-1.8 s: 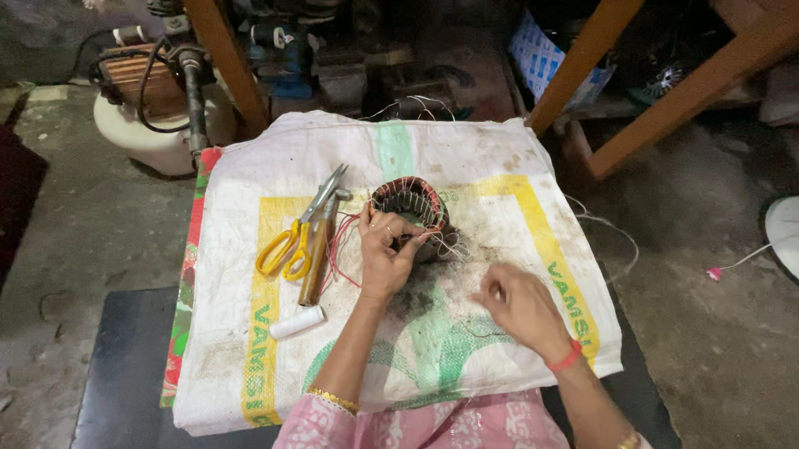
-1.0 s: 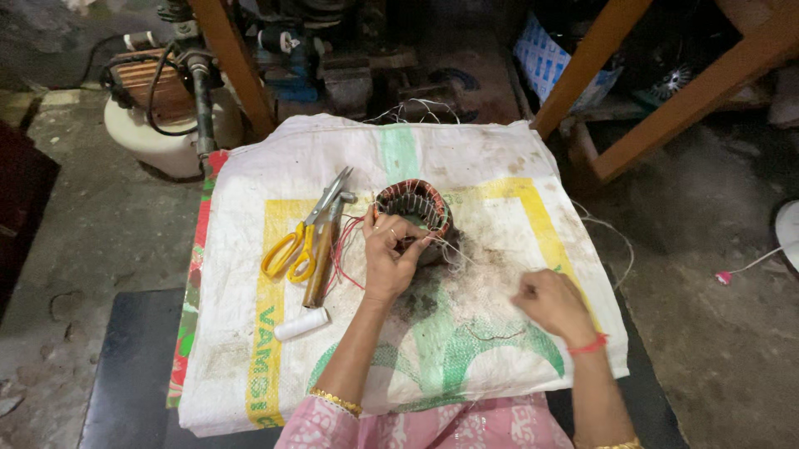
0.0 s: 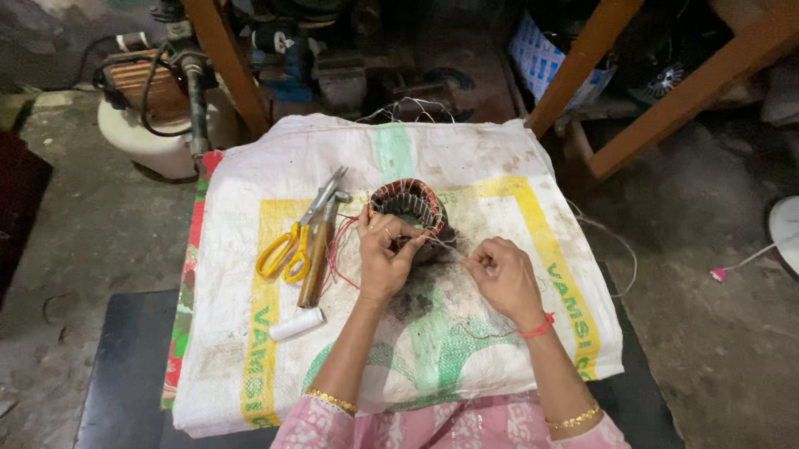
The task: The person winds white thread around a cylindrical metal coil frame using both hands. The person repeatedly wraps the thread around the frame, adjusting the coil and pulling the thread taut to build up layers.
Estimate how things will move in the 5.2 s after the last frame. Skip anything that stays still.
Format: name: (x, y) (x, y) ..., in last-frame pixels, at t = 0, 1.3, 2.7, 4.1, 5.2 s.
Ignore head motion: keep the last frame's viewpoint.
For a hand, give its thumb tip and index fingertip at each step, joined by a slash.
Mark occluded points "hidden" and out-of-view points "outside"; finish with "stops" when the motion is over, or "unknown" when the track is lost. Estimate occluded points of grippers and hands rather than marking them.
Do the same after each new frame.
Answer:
length of white thread: (451, 249) (437, 242) (449, 247) (431, 221) (435, 233)
right hand: (463, 262)/(475, 263) (449, 251)/(451, 250) (457, 274)/(469, 271) (459, 206)/(452, 218) (466, 213)/(458, 226)

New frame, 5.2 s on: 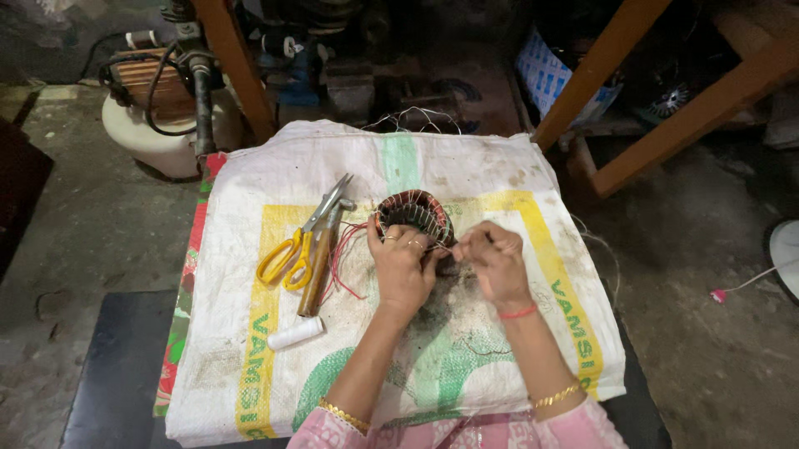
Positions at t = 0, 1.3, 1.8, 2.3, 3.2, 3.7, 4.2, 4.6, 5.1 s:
cylindrical metal stator with copper coils: (415, 226) (415, 225) (416, 233) (416, 234) (431, 231) stops
length of white thread: (444, 248) (445, 240) (446, 245) (446, 248) (435, 262) (427, 271) (434, 260) (421, 257) (424, 259)
left hand: (439, 250)/(431, 245) (448, 271)/(432, 235) (401, 213)/(365, 204) (389, 212)/(393, 197) (418, 266)/(427, 246) (419, 266)/(425, 252) stops
right hand: (477, 230)/(468, 243) (478, 200)/(468, 213) (475, 207)/(466, 221) (476, 217)/(468, 231) (462, 259)/(448, 268) (404, 299)/(406, 300) (450, 254)/(437, 260) (422, 262)/(413, 268) (433, 278)/(420, 270)

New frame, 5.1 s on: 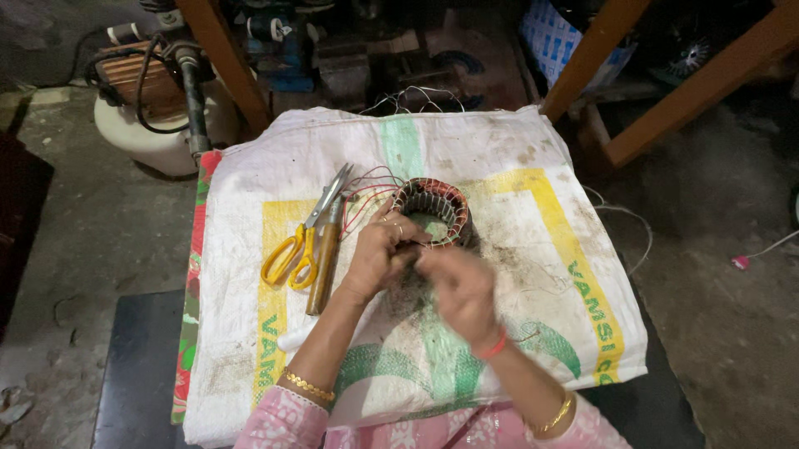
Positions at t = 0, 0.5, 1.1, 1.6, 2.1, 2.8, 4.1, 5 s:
length of white thread: (426, 247) (442, 240) (444, 237) (493, 260) (449, 240) (444, 238) (438, 243) (438, 260)
thin bent wire needle: (523, 339) (523, 339) (523, 339) (491, 392) (440, 327) (447, 312) hidden (420, 254)
right hand: (436, 266)/(422, 260) (457, 210)/(447, 222) (532, 194)/(552, 183) (498, 351)/(503, 345) (454, 283)/(459, 280) (460, 267)/(466, 263) (431, 260)/(430, 234) (443, 221)/(433, 224)

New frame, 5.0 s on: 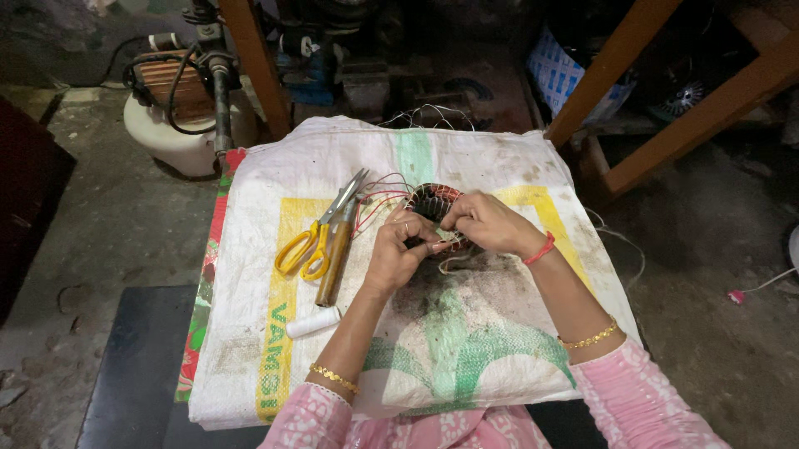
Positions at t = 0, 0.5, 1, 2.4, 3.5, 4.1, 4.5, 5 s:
length of white thread: (452, 262) (466, 231) (470, 240) (453, 254) (509, 261) (480, 251) (471, 247) (481, 258)
right hand: (459, 225)/(449, 228) (497, 153)/(501, 151) (507, 197)/(486, 183) (469, 251)/(464, 244) (777, 312)/(773, 295) (513, 247)/(517, 242) (490, 264)/(503, 242) (595, 316)/(581, 317)

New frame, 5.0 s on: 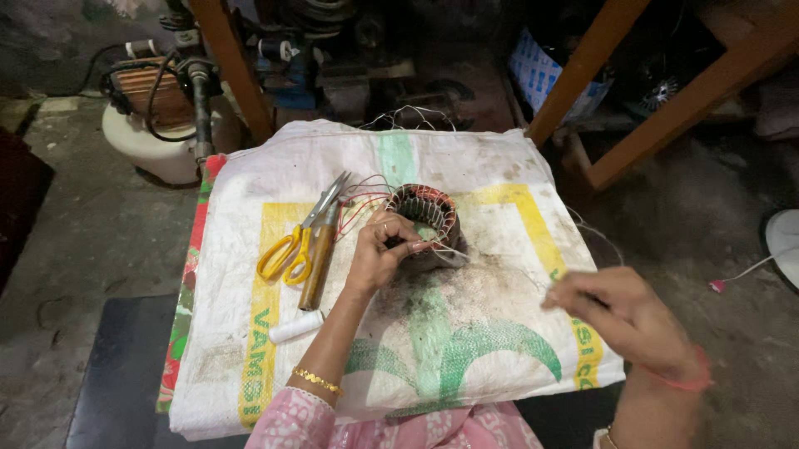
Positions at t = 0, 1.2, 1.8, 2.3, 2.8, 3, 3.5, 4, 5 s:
length of white thread: (459, 256) (442, 251) (436, 243) (423, 236) (433, 256) (427, 248) (431, 238) (432, 261) (437, 239)
right hand: (569, 308)/(557, 309) (433, 266)/(455, 246) (433, 250)/(432, 253) (420, 205)/(416, 220) (409, 286)/(408, 284) (431, 258)/(424, 261) (431, 206)/(426, 221) (410, 288)/(410, 289) (440, 201)/(434, 210)

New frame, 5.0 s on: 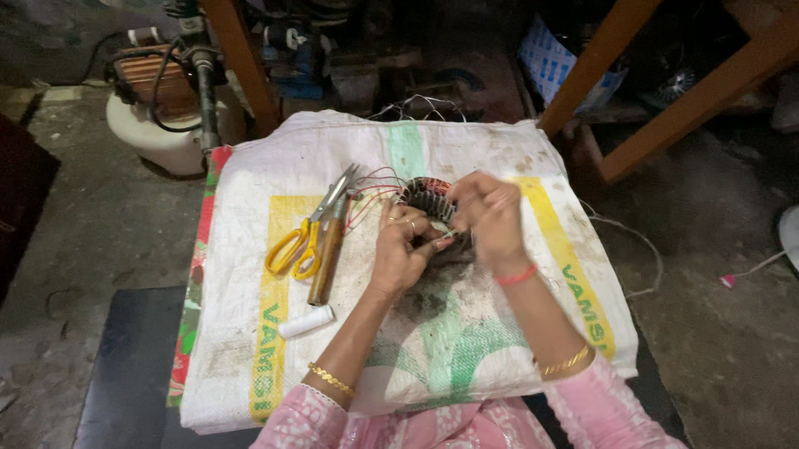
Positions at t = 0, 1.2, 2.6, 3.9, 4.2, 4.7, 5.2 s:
length of white thread: (451, 232) (458, 269) (456, 271) (455, 263) (454, 256) (466, 271) (465, 266)
thin bent wire needle: hidden hidden (478, 251) (457, 240) hidden hidden hidden
right hand: (455, 192)/(448, 201) (446, 372)/(443, 361) (482, 253)/(486, 251) (461, 244)/(466, 238) (463, 248)/(451, 215) (460, 244)/(443, 226) (459, 227)/(439, 223)

